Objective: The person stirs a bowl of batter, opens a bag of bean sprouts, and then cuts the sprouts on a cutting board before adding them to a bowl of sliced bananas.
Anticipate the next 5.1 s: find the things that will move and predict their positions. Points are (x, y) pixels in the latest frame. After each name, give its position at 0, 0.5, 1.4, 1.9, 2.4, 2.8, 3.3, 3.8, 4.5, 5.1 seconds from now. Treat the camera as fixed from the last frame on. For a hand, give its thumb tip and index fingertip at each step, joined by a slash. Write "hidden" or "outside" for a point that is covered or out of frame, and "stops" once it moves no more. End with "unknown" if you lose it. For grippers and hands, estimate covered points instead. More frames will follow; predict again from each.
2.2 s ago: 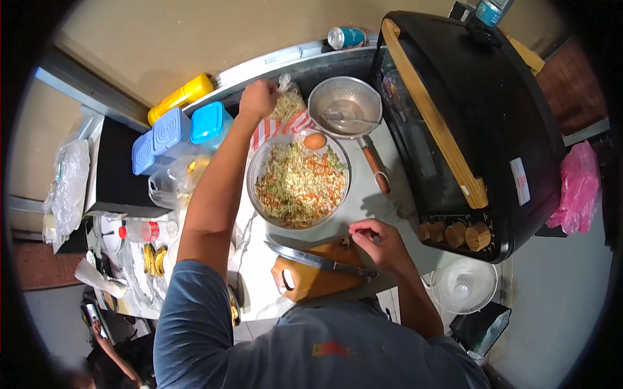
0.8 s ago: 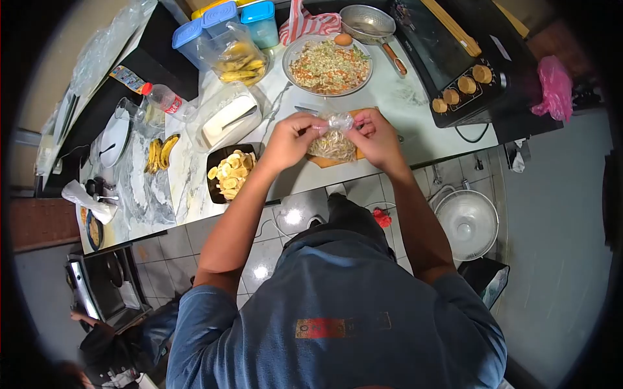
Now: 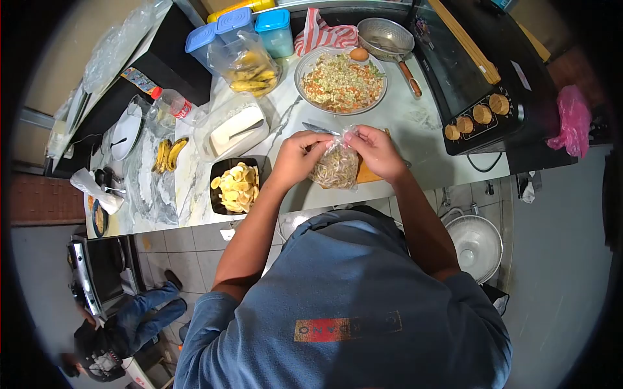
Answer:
left hand: (328, 146)/(331, 140) (329, 138)/(328, 133) (336, 139)/(337, 132) (333, 135)/(335, 130) (334, 135)/(332, 126) (332, 131)/(331, 126) (339, 135)/(334, 126) stops
right hand: (345, 138)/(339, 139) (346, 126)/(345, 117) (351, 133)/(348, 127) (347, 136)/(346, 118) (347, 126)/(347, 121) (347, 126)/(348, 119) (347, 122)/(348, 120) (347, 120)/(349, 120) (345, 127)/(345, 115) (348, 129)/(350, 123)

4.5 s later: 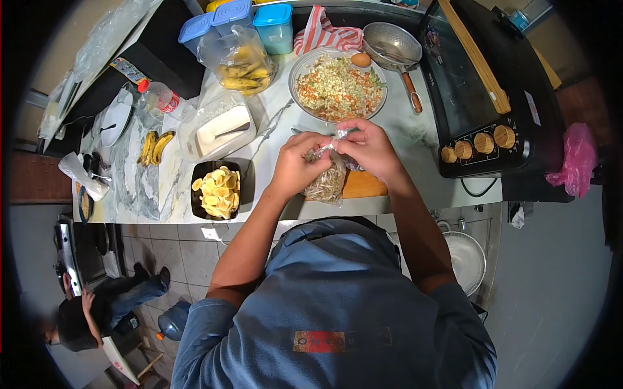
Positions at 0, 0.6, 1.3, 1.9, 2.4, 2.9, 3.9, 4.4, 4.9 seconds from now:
right hand: (334, 142)/(336, 128) (337, 145)/(340, 138) (339, 147)/(339, 144) (338, 145)/(341, 145) (337, 143)/(337, 139) (335, 142)/(334, 138) (334, 138)/(335, 131) (339, 155)/(338, 148) (341, 161)/(335, 153)

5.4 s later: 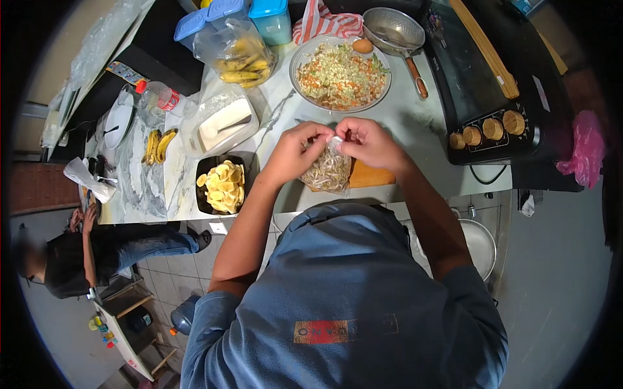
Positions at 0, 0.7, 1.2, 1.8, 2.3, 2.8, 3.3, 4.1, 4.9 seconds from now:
clear bag of bean sprouts: (328, 168) (327, 167) (326, 167) (326, 168) (325, 168) (323, 164) (321, 163) (313, 161) (323, 158)
left hand: (327, 140)/(329, 134) (324, 136)/(328, 131) (324, 141)/(327, 136) (323, 146)/(325, 135) (326, 139)/(328, 134) (313, 125)/(316, 122) (296, 113)/(297, 108) (279, 123)/(273, 102) (301, 142)/(297, 114)
right hand: (336, 147)/(339, 143) (344, 133)/(342, 128) (344, 137)/(341, 134) (341, 143)/(340, 134) (340, 141)/(343, 135) (335, 146)/(341, 137) (322, 144)/(325, 133) (315, 139)/(314, 138) (343, 134)/(341, 132)

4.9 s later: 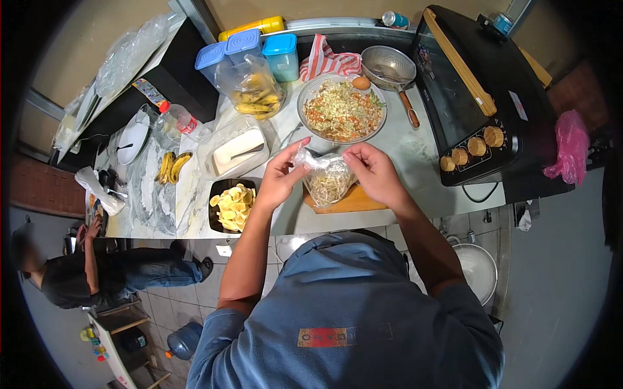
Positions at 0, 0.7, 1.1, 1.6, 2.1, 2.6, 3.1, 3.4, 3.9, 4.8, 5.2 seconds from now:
clear bag of bean sprouts: (328, 180) (329, 182) (330, 178) (328, 174) (323, 173) (337, 153) (416, 147) (413, 156) (411, 149) (421, 153) (421, 153)
large steel kitchen knife: hidden hidden hidden (359, 177) (359, 177) (359, 177) (359, 177) (359, 177) (359, 177) (346, 172) (339, 167)
left hand: (309, 166)/(306, 142) (303, 151)/(304, 146) (316, 157)/(317, 148) (301, 147)/(291, 142) (281, 146)/(270, 128) (269, 139)/(270, 129) (286, 129)/(305, 130) (277, 131)/(295, 132) (270, 145)/(282, 145) (312, 182)/(302, 175) (305, 186)/(293, 181)
right hand: (345, 158)/(343, 157) (333, 157)/(331, 151) (340, 148)/(337, 136) (343, 146)/(345, 131) (341, 157)/(336, 148) (364, 124)/(356, 124) (434, 122)/(427, 120) (437, 123)/(442, 116) (416, 145)/(435, 128) (374, 193)/(381, 183) (367, 184)/(370, 175)

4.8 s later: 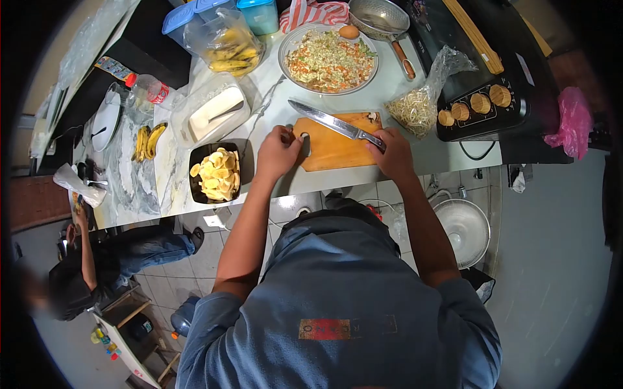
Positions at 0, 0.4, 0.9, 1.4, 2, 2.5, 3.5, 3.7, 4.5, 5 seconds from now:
large steel kitchen knife: (337, 125) (329, 121) (331, 120) (343, 130) (373, 169) (368, 180) (335, 176) (334, 172) (338, 176) (335, 184)
left hand: (300, 139)/(288, 131) (293, 143)/(278, 138) (280, 140)/(265, 139) (283, 135)/(271, 138) (294, 170)/(287, 161) (287, 186)/(281, 176) (306, 175)/(308, 139) (301, 172)/(306, 137) (286, 195)/(286, 175) (281, 218)/(270, 197)
right hand: (369, 147)/(376, 137) (360, 138)/(364, 128) (364, 136)/(368, 128) (376, 161)/(378, 153) (380, 206)/(386, 205) (371, 217)/(378, 214) (362, 208)/(349, 217) (362, 205)/(351, 214) (363, 211)/(350, 218) (357, 215)/(345, 218)

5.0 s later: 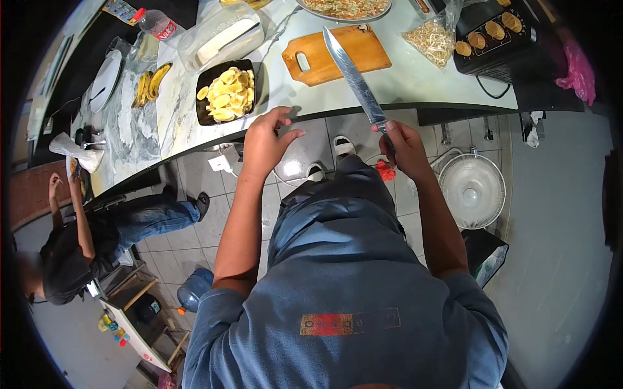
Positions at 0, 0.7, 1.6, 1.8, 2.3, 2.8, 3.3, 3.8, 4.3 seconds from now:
large steel kitchen knife: (362, 89) (357, 93) (364, 87) (367, 84) (363, 96) (384, 84) (350, 76) (344, 78) (325, 85)
left hand: (301, 134)/(288, 111) (288, 128)/(292, 112) (287, 136)/(289, 122) (285, 143)/(286, 131) (294, 135)/(293, 132) (305, 119)/(299, 118) (344, 78)/(338, 86) (347, 79)/(345, 90) (330, 88)/(326, 101)
right hand: (389, 123)/(374, 131) (385, 128)/(374, 135) (390, 124)/(379, 126) (392, 123)/(381, 125) (391, 124)/(389, 121) (398, 121)/(408, 110) (376, 116)/(385, 99) (376, 91)/(379, 110) (366, 105)/(364, 122)

